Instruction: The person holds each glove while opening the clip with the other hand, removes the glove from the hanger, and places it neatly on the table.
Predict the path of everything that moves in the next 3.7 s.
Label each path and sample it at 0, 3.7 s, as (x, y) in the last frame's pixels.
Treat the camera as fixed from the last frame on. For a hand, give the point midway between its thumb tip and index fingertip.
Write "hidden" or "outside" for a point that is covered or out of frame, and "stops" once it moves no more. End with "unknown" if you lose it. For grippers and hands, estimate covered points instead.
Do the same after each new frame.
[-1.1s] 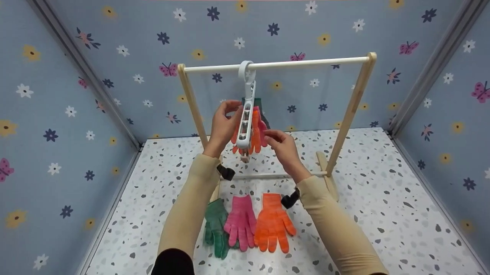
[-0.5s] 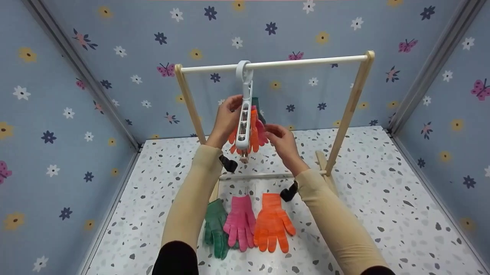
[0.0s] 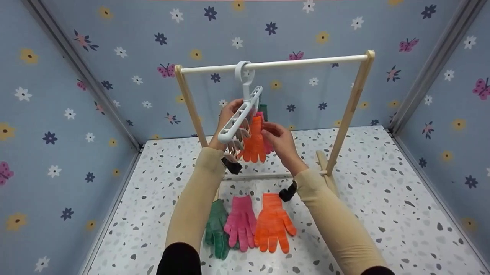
orange knit glove: (255, 141) (316, 187)
right hand: (257, 125) (318, 167)

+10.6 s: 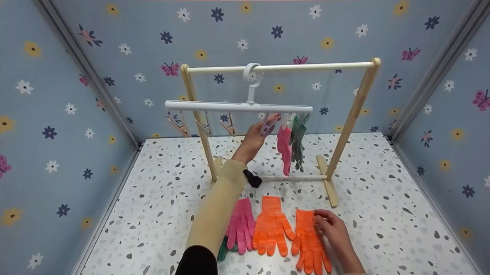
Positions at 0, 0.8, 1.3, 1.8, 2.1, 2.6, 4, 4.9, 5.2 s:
left hand: (272, 117) (280, 118) (286, 120) (290, 123) (290, 122) (290, 119) (286, 117) stops
right hand: (310, 208) (313, 205) (314, 202) (307, 200) (304, 195) (300, 181) (297, 161) (294, 154) (282, 162)

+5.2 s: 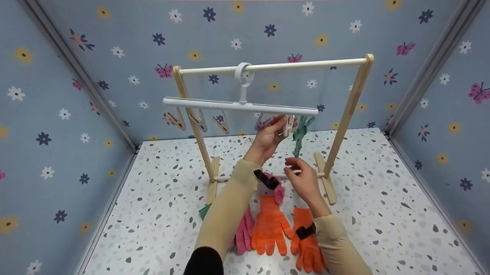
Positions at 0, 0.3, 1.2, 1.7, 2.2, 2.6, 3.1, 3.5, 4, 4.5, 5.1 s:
pink knit glove: (277, 190) (277, 190) (270, 182) (266, 178) (281, 187) (295, 193) (323, 202) (340, 220) (349, 235) (348, 235) (344, 235)
right hand: (279, 161) (263, 173) (253, 182) (262, 172) (278, 172) (295, 181) (325, 189) (339, 205) (348, 217) stops

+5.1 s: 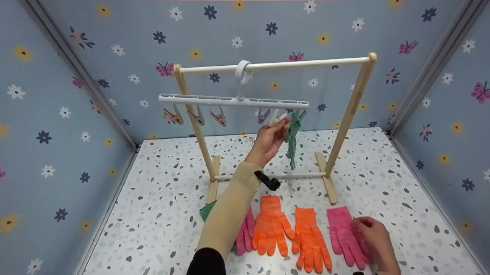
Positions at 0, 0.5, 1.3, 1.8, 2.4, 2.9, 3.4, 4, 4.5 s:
pink knit glove: (345, 236) (341, 250) stops
green knit glove: (292, 141) (292, 141) (292, 141) (292, 141) (292, 141) (303, 147) (307, 149) (304, 155) (302, 158)
left hand: (279, 116) (280, 112) (282, 110) (283, 111) (286, 111) (287, 111) (281, 108) (291, 105) (294, 105)
right hand: (349, 216) (350, 214) (326, 171) (301, 141) (292, 127) (295, 124) (296, 127) (297, 131) (297, 134)

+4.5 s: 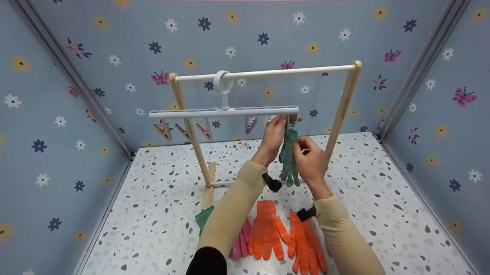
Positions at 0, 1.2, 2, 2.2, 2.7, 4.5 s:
green knit glove: (289, 157) (289, 161) (290, 167) (294, 170) (309, 182) (382, 223)
left hand: (286, 111) (285, 114) (283, 114) (283, 113) (282, 112) (244, 172)
right hand: (289, 139) (289, 143) (290, 151) (295, 155) (311, 166) (376, 199)

